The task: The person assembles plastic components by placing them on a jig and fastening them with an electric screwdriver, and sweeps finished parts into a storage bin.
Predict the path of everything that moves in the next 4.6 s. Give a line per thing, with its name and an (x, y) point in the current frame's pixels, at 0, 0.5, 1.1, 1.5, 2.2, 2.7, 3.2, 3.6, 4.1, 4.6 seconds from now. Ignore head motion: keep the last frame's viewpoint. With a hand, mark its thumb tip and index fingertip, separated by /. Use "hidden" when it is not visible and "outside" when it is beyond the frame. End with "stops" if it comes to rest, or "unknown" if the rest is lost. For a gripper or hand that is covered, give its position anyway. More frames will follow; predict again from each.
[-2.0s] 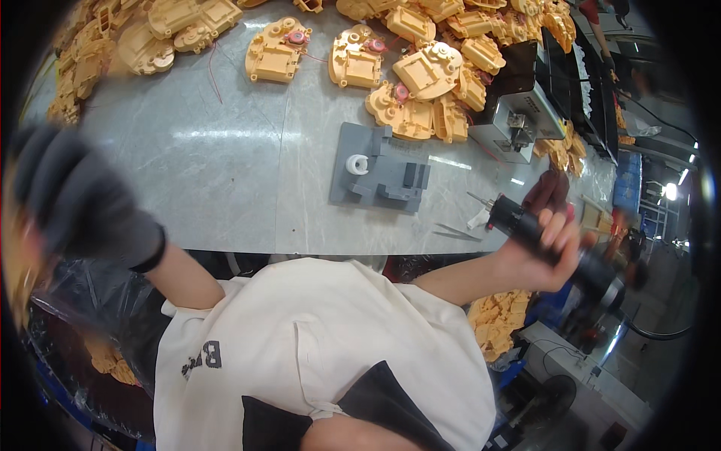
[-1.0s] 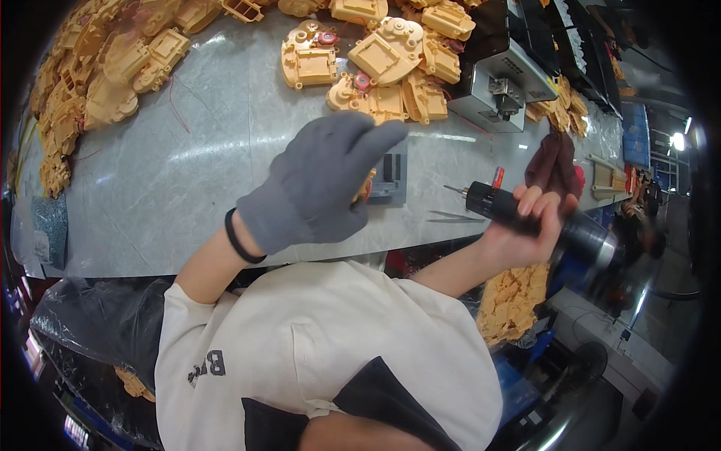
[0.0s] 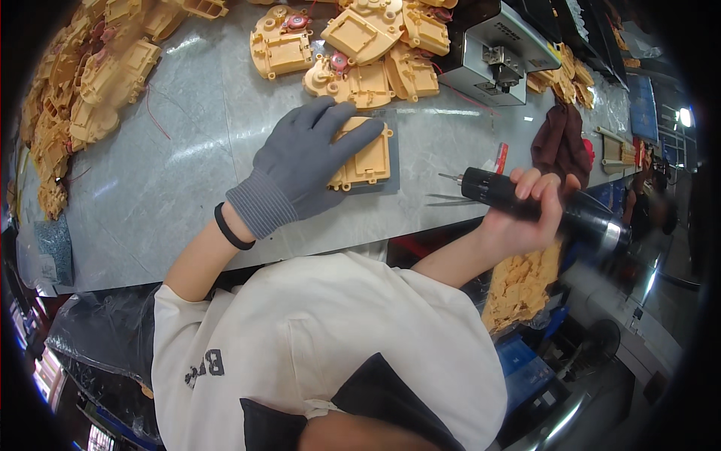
black electric screwdriver: (545, 206) (613, 122) (589, 137) (575, 166) (561, 228) (502, 218) (480, 216) (496, 208) (457, 89) (438, 72)
left hand: (345, 182)/(379, 122) (360, 185)/(374, 122) (342, 182)/(339, 124) (341, 181)/(335, 122) (353, 207)/(339, 142) (347, 214)/(348, 191) (346, 212)/(338, 197) (345, 202)/(328, 146) (347, 181)/(331, 108) (349, 185)/(331, 112)
right hand: (554, 193)/(574, 170) (602, 84)/(627, 89) (564, 104)/(590, 100) (559, 134)/(578, 139) (572, 226)/(613, 193) (527, 238)/(564, 170) (498, 242)/(540, 155) (498, 210)/(558, 121) (361, 70)/(424, 8) (341, 67)/(398, 13)

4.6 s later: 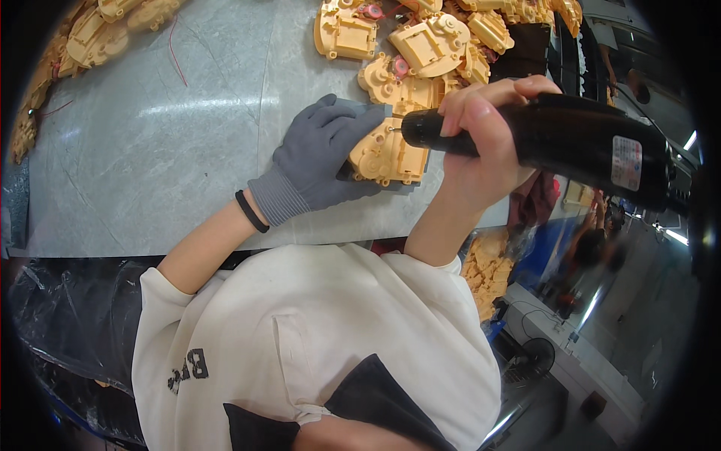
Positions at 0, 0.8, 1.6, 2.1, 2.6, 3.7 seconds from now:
black electric screwdriver: (539, 139) (569, 192) (531, 241) (501, 232) (528, 233) (534, 246)
left hand: (373, 182)/(384, 111) (363, 183)/(386, 127) (359, 176)/(388, 125) (364, 176)/(392, 125) (362, 180)/(388, 128) (367, 181)/(388, 124)
right hand: (471, 97)/(520, 78) (554, 164)/(593, 143) (478, 235)/(569, 199) (409, 203)/(491, 177) (471, 217)/(537, 189) (489, 227)/(554, 206)

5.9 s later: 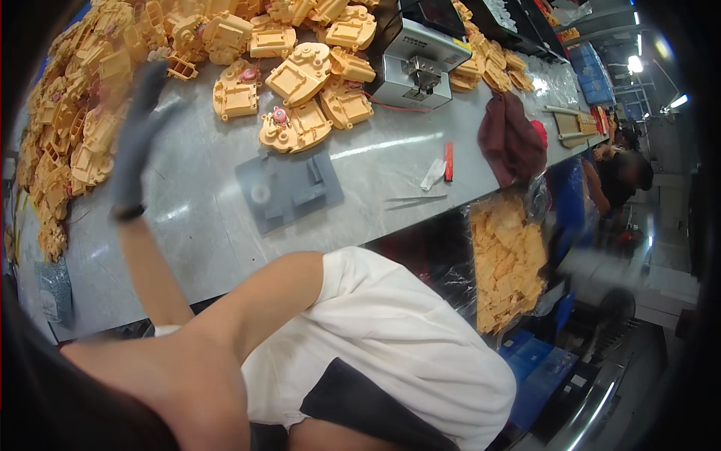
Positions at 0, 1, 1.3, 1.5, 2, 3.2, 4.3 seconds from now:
black electric screwdriver: hidden (482, 367) (528, 326) (544, 282) (496, 52) (411, 163) (454, 138)
yellow plastic housing: (237, 91) (300, 166) (297, 177) (296, 177) (301, 174) (307, 173) (307, 176)
left hand: (160, 121)/(152, 79) (285, 173)/(298, 133) (303, 202)/(301, 147) (305, 212)/(299, 148) (297, 206)/(287, 148) (301, 207)/(294, 147) (301, 207)/(296, 151)

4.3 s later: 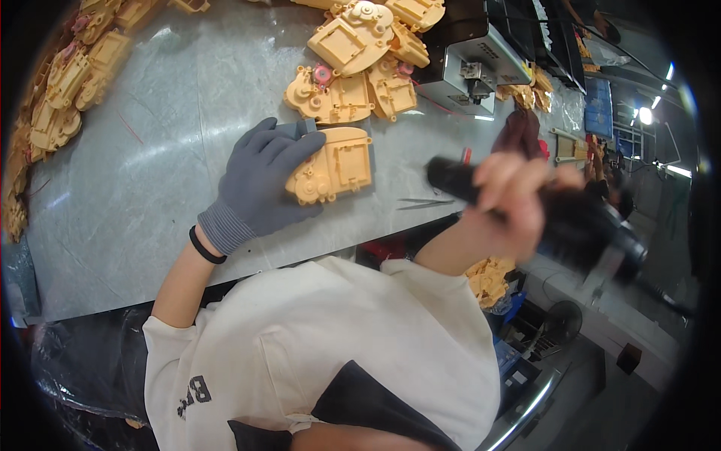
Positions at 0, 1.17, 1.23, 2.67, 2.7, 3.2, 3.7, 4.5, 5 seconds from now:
black electric screwdriver: (539, 210) (433, 262) (423, 261) (501, 187) (497, 177) (463, 138) (437, 122) (537, 175) (498, 176)
yellow plastic housing: (330, 165) (333, 161) (332, 160) (330, 165) (328, 163) (328, 165) (327, 166) (329, 168) (220, 199)
left hand: (314, 198)/(325, 134) (315, 198)/(325, 131) (316, 196)/(325, 131) (317, 197)/(313, 123) (317, 196)/(312, 122) (322, 198)/(306, 124) (326, 200)/(307, 132) (318, 178)/(297, 148) (239, 238)/(185, 201)
right hand: (517, 192)/(568, 170) (350, 239)/(400, 195) (342, 238)/(393, 197) (439, 157)/(496, 85) (431, 148)/(486, 79) (390, 101)/(460, 59) (345, 102)/(414, 63) (578, 169)/(591, 134) (519, 174)/(513, 137)

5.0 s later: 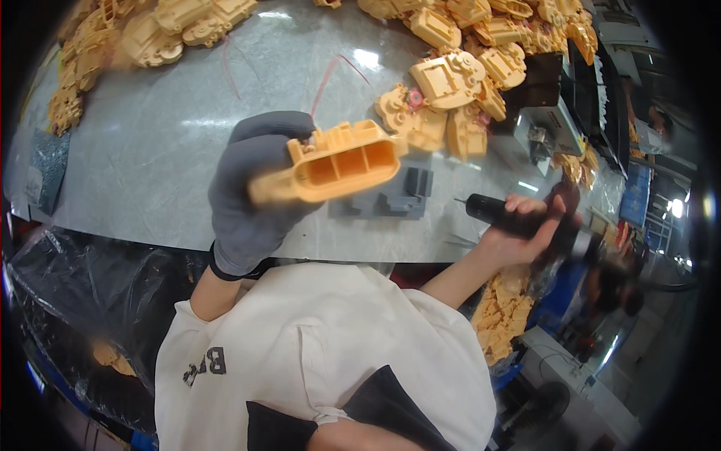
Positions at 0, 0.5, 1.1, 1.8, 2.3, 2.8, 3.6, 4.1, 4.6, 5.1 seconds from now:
black electric screwdriver: (541, 229) (487, 333) (464, 330) (456, 367) (528, 304) (545, 295) (546, 294) (542, 291) (542, 284) (544, 285)
yellow plastic housing: (332, 165) (374, 194) (383, 205) (403, 229) (339, 162) hidden hidden hidden hidden hidden
yellow plastic housing: (410, 117) (410, 117) (410, 117) (410, 117) (410, 117) (410, 117) (400, 139) (398, 176) (377, 191) (394, 186)
left hand: (331, 206)/(303, 152) (368, 204)/(357, 171) (378, 214)/(364, 182) (397, 243)/(395, 206) (254, 175)/(246, 143) (340, 105)/(361, 54) (386, 149)/(385, 124) (392, 172)/(377, 147) (365, 201)/(365, 139) (385, 188)/(382, 143)
right hand: (558, 230)/(559, 198) (490, 424)/(545, 403) (466, 431)/(538, 418) (449, 448)/(479, 443) (548, 363)/(583, 339) (568, 336)/(600, 307) (564, 315)/(591, 294) (562, 307)/(590, 284) (562, 302)/(589, 282) unknown

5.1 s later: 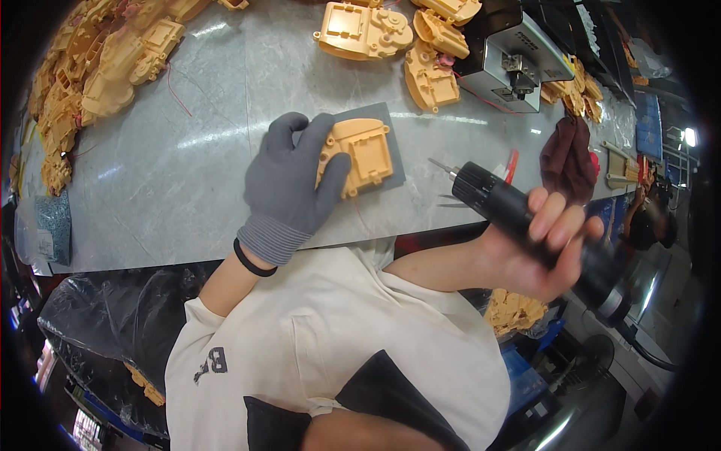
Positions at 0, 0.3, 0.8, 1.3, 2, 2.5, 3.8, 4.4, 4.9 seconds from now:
black electric screwdriver: (549, 239) (551, 240) (604, 90) (557, 208) (511, 167) (593, 174) (448, 178) (587, 178) (586, 106)
yellow plastic housing: (351, 158) (370, 156) (361, 150) (366, 137) stops
left hand: (341, 163)/(326, 117) (375, 224)/(355, 120) (350, 180)/(348, 111) (352, 170)/(360, 105) (351, 170)/(358, 110) (347, 175)/(354, 111) (351, 172)/(354, 106) (346, 179)/(349, 112) (347, 170)/(344, 101)

